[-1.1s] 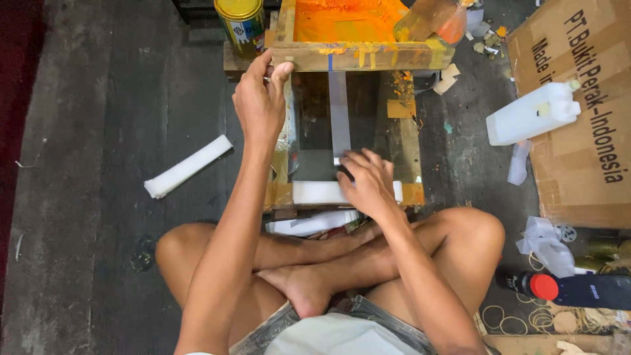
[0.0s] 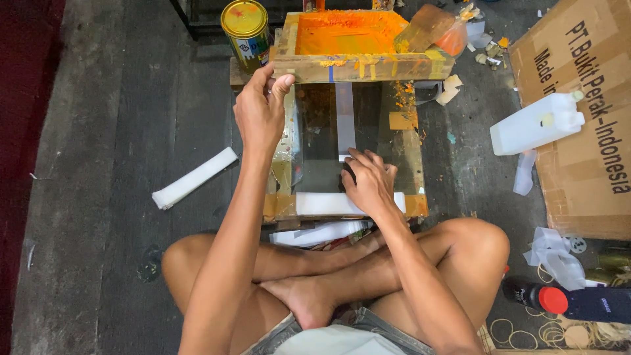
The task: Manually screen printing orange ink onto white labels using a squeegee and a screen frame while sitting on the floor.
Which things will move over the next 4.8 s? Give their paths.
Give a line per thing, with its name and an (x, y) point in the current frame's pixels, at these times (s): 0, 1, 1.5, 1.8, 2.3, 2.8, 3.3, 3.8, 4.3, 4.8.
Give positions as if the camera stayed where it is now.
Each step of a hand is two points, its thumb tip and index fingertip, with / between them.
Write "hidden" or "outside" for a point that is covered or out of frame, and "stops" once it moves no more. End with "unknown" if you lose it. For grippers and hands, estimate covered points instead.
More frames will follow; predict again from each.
wooden screen frame with orange ink: (357, 41) (351, 90) stops
left hand: (294, 76)/(276, 66) (300, 165)/(288, 148) (323, 215)/(331, 200) (318, 203)/(322, 196) (310, 202)/(308, 181) (303, 201)/(304, 182) (308, 203)/(309, 194) (312, 217)/(310, 201) (315, 216)/(312, 192) (309, 196)/(308, 177)
right hand: (345, 174)/(348, 162) (373, 206)/(372, 186) (384, 221)/(375, 199) (393, 207)/(391, 201) (391, 206)/(391, 188) (393, 206)/(396, 185) (393, 206)/(395, 191) (406, 214)/(398, 197) (392, 220)/(383, 185) (399, 221)/(397, 181)

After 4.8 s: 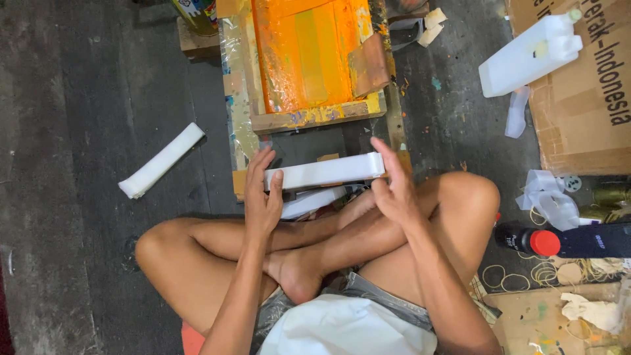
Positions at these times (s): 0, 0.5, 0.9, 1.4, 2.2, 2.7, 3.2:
wooden squeegee: (370, 65) (370, 65) (370, 65) (355, 44) (309, 72) (322, 86) (313, 86)
left hand: (279, 168)/(275, 148) (287, 167)/(285, 148) (267, 155)/(271, 140) (255, 78)/(250, 80) (258, 56)/(251, 64) (272, 99)/(260, 91) (270, 95)/(262, 92)
right hand: (380, 183)/(373, 140) (375, 184)/(369, 139) (379, 167)/(379, 126) (361, 56)/(380, 23) (322, 83)/(311, 73) (329, 91)/(323, 84) (325, 92)/(321, 80)

